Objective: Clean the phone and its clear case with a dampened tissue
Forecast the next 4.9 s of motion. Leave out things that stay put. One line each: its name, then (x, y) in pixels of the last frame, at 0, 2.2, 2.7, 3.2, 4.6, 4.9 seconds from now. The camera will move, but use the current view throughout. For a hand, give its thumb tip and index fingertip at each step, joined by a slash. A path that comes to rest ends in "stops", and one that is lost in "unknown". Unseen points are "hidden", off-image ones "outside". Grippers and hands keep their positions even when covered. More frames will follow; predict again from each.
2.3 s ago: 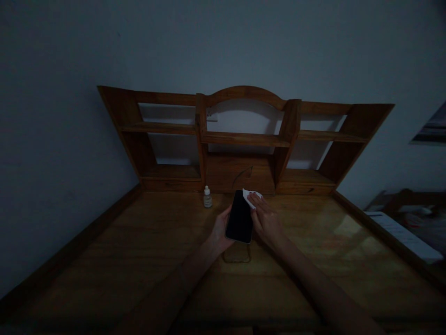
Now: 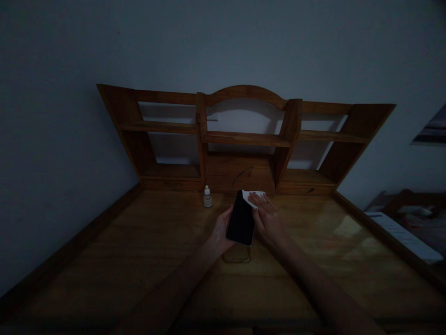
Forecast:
white tissue: (254, 198) (239, 225) (245, 210) (255, 198) (237, 212) (234, 220)
right hand: (256, 210)/(246, 197) (250, 241)/(236, 235) (251, 222)/(241, 216) (256, 210)/(248, 196) (244, 227)/(230, 216) (243, 236)/(228, 231)

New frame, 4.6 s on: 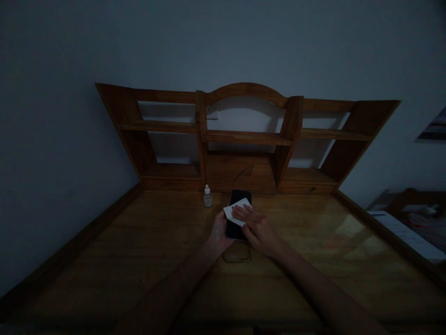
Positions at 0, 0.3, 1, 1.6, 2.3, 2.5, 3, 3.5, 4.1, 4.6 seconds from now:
white tissue: (238, 211) (234, 220) (246, 214) (253, 197) (239, 206) (237, 210) (230, 223) (245, 225) (246, 209) (255, 197)
right hand: (244, 227)/(231, 216) (243, 235)/(228, 230) (255, 224)/(243, 223) (255, 210)/(247, 195) (244, 222)/(233, 205) (243, 225)/(230, 210) (240, 239)/(225, 232) (254, 225)/(241, 231) (254, 219)/(242, 215) (259, 208)/(250, 199)

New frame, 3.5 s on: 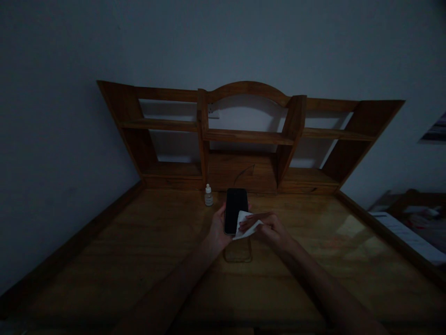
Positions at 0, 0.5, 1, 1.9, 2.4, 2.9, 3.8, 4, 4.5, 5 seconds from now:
white smartphone: (236, 211) (240, 213) (243, 216) (241, 214) (246, 218) (247, 216) (244, 220) stops
white tissue: (247, 224) (248, 209) (256, 197) (267, 204) (270, 200) (264, 198) (253, 196) (252, 197) (253, 201) (253, 203)
left hand: (230, 202)/(248, 203) (233, 203)/(243, 204) (238, 205)/(249, 206) (242, 207)/(242, 199) (243, 208)/(249, 207) (238, 204)/(252, 207) stops
right hand: (256, 225)/(243, 231) (256, 219)/(244, 214) (260, 208)/(251, 198) (277, 199)/(270, 195) (279, 198)/(272, 195) (267, 204)/(261, 199) (253, 211)/(251, 193) (253, 212)/(250, 194) (252, 213)/(250, 195) (252, 212)/(247, 197)

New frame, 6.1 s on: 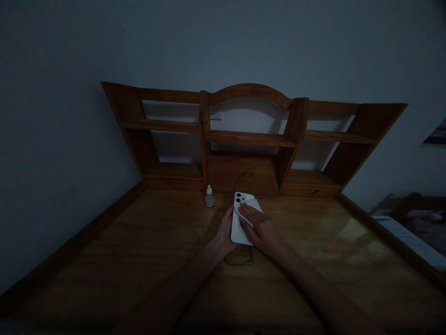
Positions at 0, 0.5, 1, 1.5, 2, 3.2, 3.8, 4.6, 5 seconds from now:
white tissue: (247, 210) (241, 212) (238, 217) hidden hidden (239, 217) stops
right hand: (245, 224)/(237, 209) (241, 227)/(234, 208) (238, 231)/(230, 213) unknown

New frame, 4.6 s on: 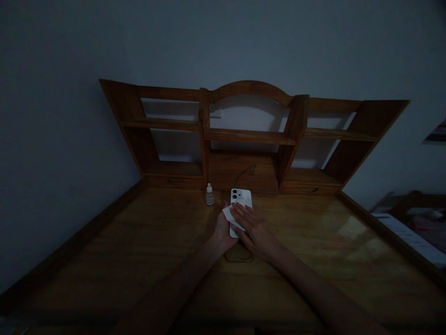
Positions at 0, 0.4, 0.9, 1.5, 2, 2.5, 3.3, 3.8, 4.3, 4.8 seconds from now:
right hand: (236, 229)/(231, 209) (238, 228)/(231, 207) (238, 228)/(231, 212) (239, 229)/(230, 213) (238, 231)/(229, 215) (241, 226)/(234, 207) (240, 225)/(232, 211) (240, 235)/(228, 225) stops

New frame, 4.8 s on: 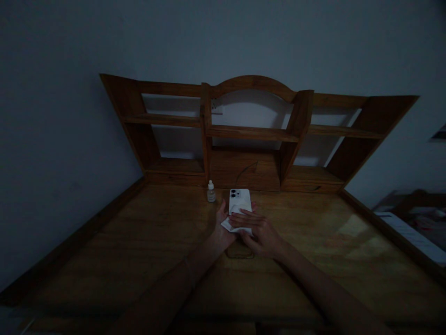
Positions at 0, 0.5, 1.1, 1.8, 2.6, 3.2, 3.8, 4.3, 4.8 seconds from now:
white tissue: (236, 222) (235, 222) (236, 223) (248, 222) (255, 215) (243, 210) (248, 221) (259, 197) (259, 194)
right hand: (242, 233)/(229, 224) (242, 234)/(229, 224) (243, 236)/(229, 227) (252, 235)/(239, 226) (260, 230)/(248, 219) (251, 225)/(238, 209) (254, 236)/(240, 224) (261, 213)/(251, 199) (262, 208)/(254, 191)

